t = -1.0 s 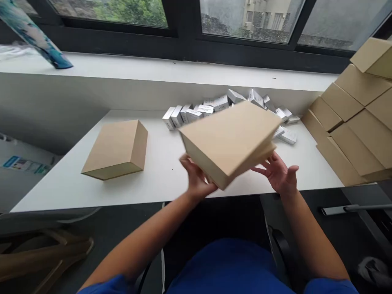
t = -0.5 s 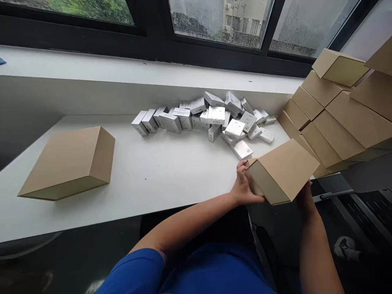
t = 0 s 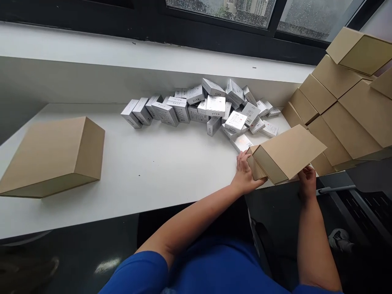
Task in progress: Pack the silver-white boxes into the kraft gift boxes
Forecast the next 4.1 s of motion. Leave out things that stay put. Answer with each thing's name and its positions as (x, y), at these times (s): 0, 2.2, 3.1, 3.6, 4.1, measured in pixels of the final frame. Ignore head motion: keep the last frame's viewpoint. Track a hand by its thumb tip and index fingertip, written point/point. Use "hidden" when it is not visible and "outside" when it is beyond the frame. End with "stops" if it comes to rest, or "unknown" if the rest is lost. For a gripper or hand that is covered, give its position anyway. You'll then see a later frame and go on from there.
kraft gift box with hinged lid: (289, 153) (164, 162) (171, 162) (174, 152) (174, 148)
kraft gift box with hinged lid: (258, 166) hidden (290, 156) (284, 155) (286, 156)
left hand: (266, 182)/(252, 156) (165, 195)/(125, 180) (172, 196)/(135, 178) (156, 178)/(128, 168) (147, 165)/(142, 173)

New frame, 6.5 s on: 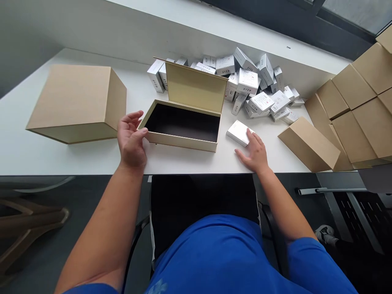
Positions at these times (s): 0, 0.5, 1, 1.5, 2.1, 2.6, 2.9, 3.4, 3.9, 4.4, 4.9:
kraft gift box with hinged lid: hidden (182, 124) (181, 124) (180, 124) (180, 124) (181, 124) (181, 124) (179, 124) (183, 125) (186, 132) (187, 129)
small silver-white box: (239, 133) (236, 133) (236, 133) (236, 133) (236, 133) (236, 133) (236, 133) (232, 130) (234, 121) (178, 135) (191, 137)
small silver-white box: (262, 103) (258, 103) (248, 115) (254, 114) (244, 130) (242, 123) (247, 117) (238, 121) (246, 110) (182, 122) (193, 128)
right hand: (237, 148)/(247, 129) (254, 106)/(265, 96) (242, 130)/(251, 101) (248, 121)/(258, 102) (248, 112)/(254, 122) (238, 134)/(252, 127) (241, 119)/(258, 118) (232, 136)/(246, 124) (233, 130)/(250, 110) (189, 144)/(189, 118) (209, 143)/(198, 124)

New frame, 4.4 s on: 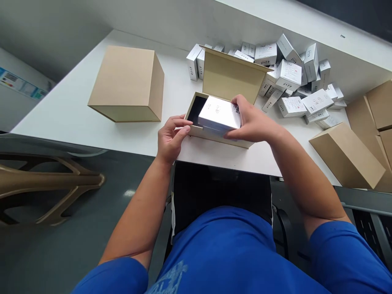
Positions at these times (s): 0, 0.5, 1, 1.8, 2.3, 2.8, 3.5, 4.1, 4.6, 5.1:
small silver-white box: (217, 127) (225, 130) hidden hidden hidden hidden hidden hidden hidden hidden
small silver-white box: (220, 114) (226, 120) (208, 119) stops
small silver-white box: (290, 74) (290, 74) (290, 74) (290, 75) (318, 75) (283, 134) (252, 164) (275, 164) (282, 162) (278, 156)
small silver-white box: (292, 106) (292, 106) (292, 106) (292, 106) (292, 106) (292, 106) (286, 106) (316, 126) (321, 165) (289, 165)
left hand: (189, 128)/(190, 126) (191, 128)/(191, 126) (188, 129)/(190, 126) (187, 129)/(187, 125) (187, 128)/(186, 124) (241, 178)/(227, 170) (256, 170)/(242, 163) (276, 164)/(264, 160) (288, 161)/(271, 158) (279, 144)/(271, 153)
right hand: (223, 137)/(226, 110) (239, 138)/(231, 116) (247, 116)/(248, 99) (287, 96)/(286, 76) (319, 79)/(315, 78) (292, 141)/(275, 146) (275, 116)/(295, 103) (335, 123)/(317, 115) (325, 167)/(323, 144) (290, 160)/(288, 135)

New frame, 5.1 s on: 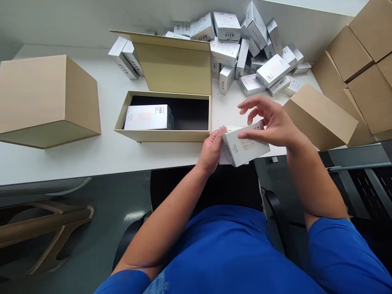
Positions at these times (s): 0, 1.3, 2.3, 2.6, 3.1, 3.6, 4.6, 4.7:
kraft gift box with hinged lid: (167, 117) (167, 117) (167, 117) (167, 117) (167, 117) (167, 117) (180, 120) (179, 120)
small silver-white box: (232, 137) (229, 146) (230, 141) (224, 149) (226, 148) (151, 73) hidden hidden
small silver-white box: (247, 144) (243, 148) (245, 143) (238, 154) (241, 146) (181, 73) (194, 113) (194, 113)
left hand: (227, 124)/(231, 137) (243, 145)/(228, 132) (236, 152)/(238, 134) (230, 167)/(244, 149) (243, 175)/(243, 139) (163, 153)/(151, 150) (169, 139)/(156, 127) (170, 140)/(156, 128)
right hand: (237, 138)/(237, 111) (232, 146)/(230, 106) (240, 158)/(237, 117) (227, 170)/(226, 127) (225, 170)/(232, 125) (171, 115)/(154, 41) (167, 66)/(182, 81) (184, 51)/(191, 53)

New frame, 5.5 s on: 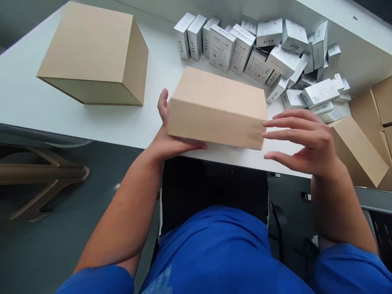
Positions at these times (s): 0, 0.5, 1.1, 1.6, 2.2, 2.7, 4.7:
kraft gift box with hinged lid: (217, 109) (218, 109) (218, 109) (229, 108) stops
left hand: (205, 151)/(170, 91) (197, 151)/(179, 110) (186, 124)/(174, 126) (227, 124)/(195, 39) (224, 116)/(219, 104) (231, 113)/(220, 111) unknown
right hand: (266, 155)/(263, 135) (257, 139)/(264, 104) (242, 149)/(252, 109) (242, 145)/(256, 104) (244, 139)/(255, 106) (247, 137)/(255, 107) (264, 128)/(273, 103)

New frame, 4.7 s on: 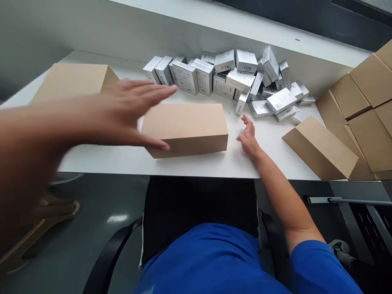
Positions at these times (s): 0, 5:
small silver-white box: (241, 103) (226, 111)
right hand: (237, 139)/(241, 115) (236, 106)/(235, 108)

